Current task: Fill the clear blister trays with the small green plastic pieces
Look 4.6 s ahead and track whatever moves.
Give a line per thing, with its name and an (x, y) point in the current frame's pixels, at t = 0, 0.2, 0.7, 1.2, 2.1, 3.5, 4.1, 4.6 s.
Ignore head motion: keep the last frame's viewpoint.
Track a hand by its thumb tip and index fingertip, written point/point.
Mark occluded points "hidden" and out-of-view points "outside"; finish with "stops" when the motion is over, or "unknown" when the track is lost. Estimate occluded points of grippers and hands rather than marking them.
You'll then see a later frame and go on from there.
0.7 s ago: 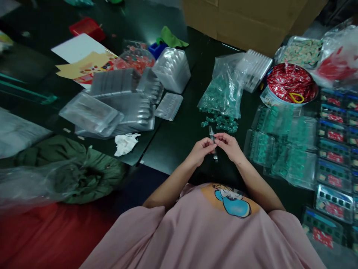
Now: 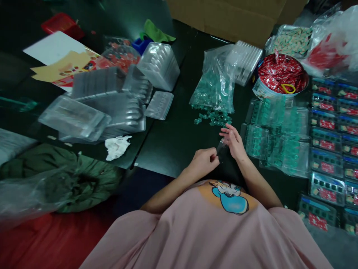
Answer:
clear blister tray: (222, 148) (218, 141) (212, 143) (218, 147) (215, 152) (217, 152) (216, 150) (215, 146)
left hand: (214, 158)/(212, 162) (221, 157)/(219, 162) (228, 152)/(227, 152) (215, 147)/(215, 145) (219, 134)/(215, 134) (221, 141)/(224, 141) (219, 140)/(219, 135) (217, 136)/(218, 133)
right hand: (229, 131)/(225, 126) (218, 139)/(218, 131) (229, 129)/(227, 125) (229, 133)/(228, 128) (222, 134)/(221, 133) (230, 134)/(227, 133) (227, 139)/(224, 136) (225, 130)/(222, 131)

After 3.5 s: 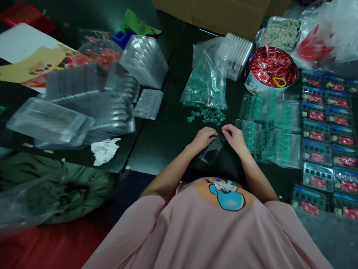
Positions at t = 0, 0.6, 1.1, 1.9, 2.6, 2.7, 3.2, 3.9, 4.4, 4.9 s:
left hand: (216, 138)/(218, 138) (214, 137)/(213, 132) (210, 133)/(212, 131) (210, 133)/(212, 125) (210, 138)/(210, 136) (210, 139)/(209, 138) (209, 141)/(208, 141) (212, 142)/(210, 136) (207, 137)/(208, 133) (209, 138)/(211, 136)
right hand: (223, 131)/(221, 130) (221, 136)/(218, 133) (219, 127)/(216, 128) (218, 126)/(217, 123) (211, 136)/(210, 135) (211, 137)/(210, 136) (209, 146)/(210, 144) (210, 137)/(213, 139) (216, 132)/(217, 131) (216, 131)/(215, 129)

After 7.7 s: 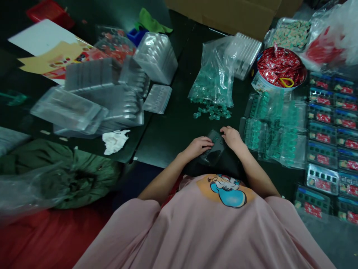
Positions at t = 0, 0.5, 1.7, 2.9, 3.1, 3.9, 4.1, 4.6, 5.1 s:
clear blister tray: (213, 147) (217, 139) (217, 142) (217, 134) (217, 134) (219, 136) (219, 136) (218, 135) (220, 140)
left hand: (212, 148)/(215, 147) (217, 141)/(219, 138) (215, 129)/(213, 126) (216, 141)/(218, 140) (211, 127)/(210, 125) (212, 133)/(209, 130) (212, 144)/(212, 140) (217, 148)/(220, 147) (218, 152)/(221, 151)
right hand: (224, 136)/(220, 132) (220, 124)/(217, 124) (215, 132)/(214, 130) (214, 117)/(212, 115) (214, 117)/(211, 114) (223, 130)/(224, 127) (226, 132)/(225, 130) (225, 132)/(224, 131) (227, 120)/(225, 117)

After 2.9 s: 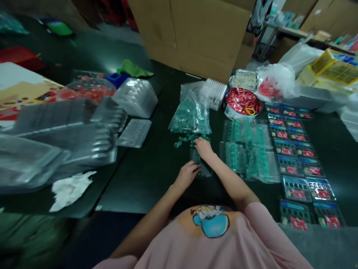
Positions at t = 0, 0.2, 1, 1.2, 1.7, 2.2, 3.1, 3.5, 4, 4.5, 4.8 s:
clear blister tray: (201, 162) (200, 161) (202, 164) (202, 164) (202, 163) (204, 167) (207, 168) (238, 161) hidden hidden hidden
small stack of clear blister trays: (134, 133) (134, 133) (134, 133) (134, 133) (134, 133) (134, 133) (134, 133) (134, 133) (134, 133) (150, 146) (174, 167)
left hand: (201, 169)/(202, 168) (194, 157)/(193, 154) (195, 162)/(193, 159) (196, 173)/(196, 169) (202, 177)/(205, 175) (203, 181)/(206, 179) (207, 193)/(211, 184) (188, 160)/(190, 153) (151, 139)/(130, 127) (158, 154)/(149, 146) (178, 172)/(172, 160)
right hand: (196, 145)/(194, 144) (197, 145)/(193, 143) (206, 158)/(206, 154) (209, 159)/(208, 157) (208, 159)/(207, 158) (209, 147)/(206, 144) (216, 155)/(209, 156) (238, 147)/(233, 146) (251, 141)/(249, 139) (187, 163)/(186, 160) (176, 164)/(180, 159)

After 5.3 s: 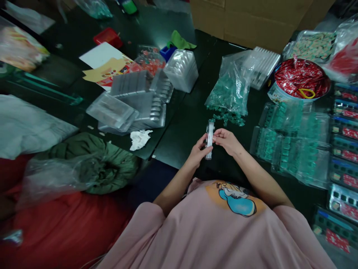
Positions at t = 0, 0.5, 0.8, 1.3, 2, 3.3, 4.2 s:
small stack of clear blister trays: (210, 139) (211, 142) (199, 137) stops
clear blister tray: hidden hidden (223, 142) (226, 161) (233, 161) (241, 165) (233, 163)
left hand: (212, 147)/(207, 134) (210, 146)/(211, 138) (192, 137)/(194, 134) (229, 158)/(227, 144) (234, 157)/(234, 145) (213, 149)/(217, 139) (237, 166)/(238, 154)
right hand: (212, 139)/(215, 135) (214, 139)/(219, 138) (227, 140)/(229, 136) (228, 158)/(230, 154) (237, 162)/(237, 156) (248, 167)/(250, 162) (237, 163)/(238, 160)

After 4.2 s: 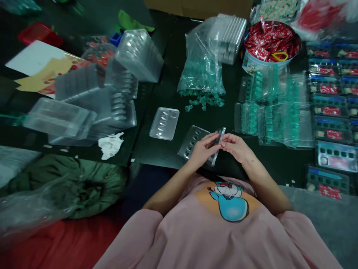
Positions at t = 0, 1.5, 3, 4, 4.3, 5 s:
clear blister tray: (217, 146) (216, 146) (221, 155) (225, 158) (236, 165) (236, 165)
clear blister tray: hidden hidden (211, 145) (207, 138) (218, 147) (224, 151)
left hand: (222, 147)/(221, 136) (214, 144)/(216, 138) (206, 140)/(211, 135) (201, 134)/(201, 123) (218, 144)/(218, 130) (228, 149)/(226, 134)
right hand: (219, 144)/(222, 141) (215, 143)/(219, 140) (227, 145)/(230, 141) (230, 146)/(231, 136) (227, 142)/(223, 143) (227, 142)/(229, 139)

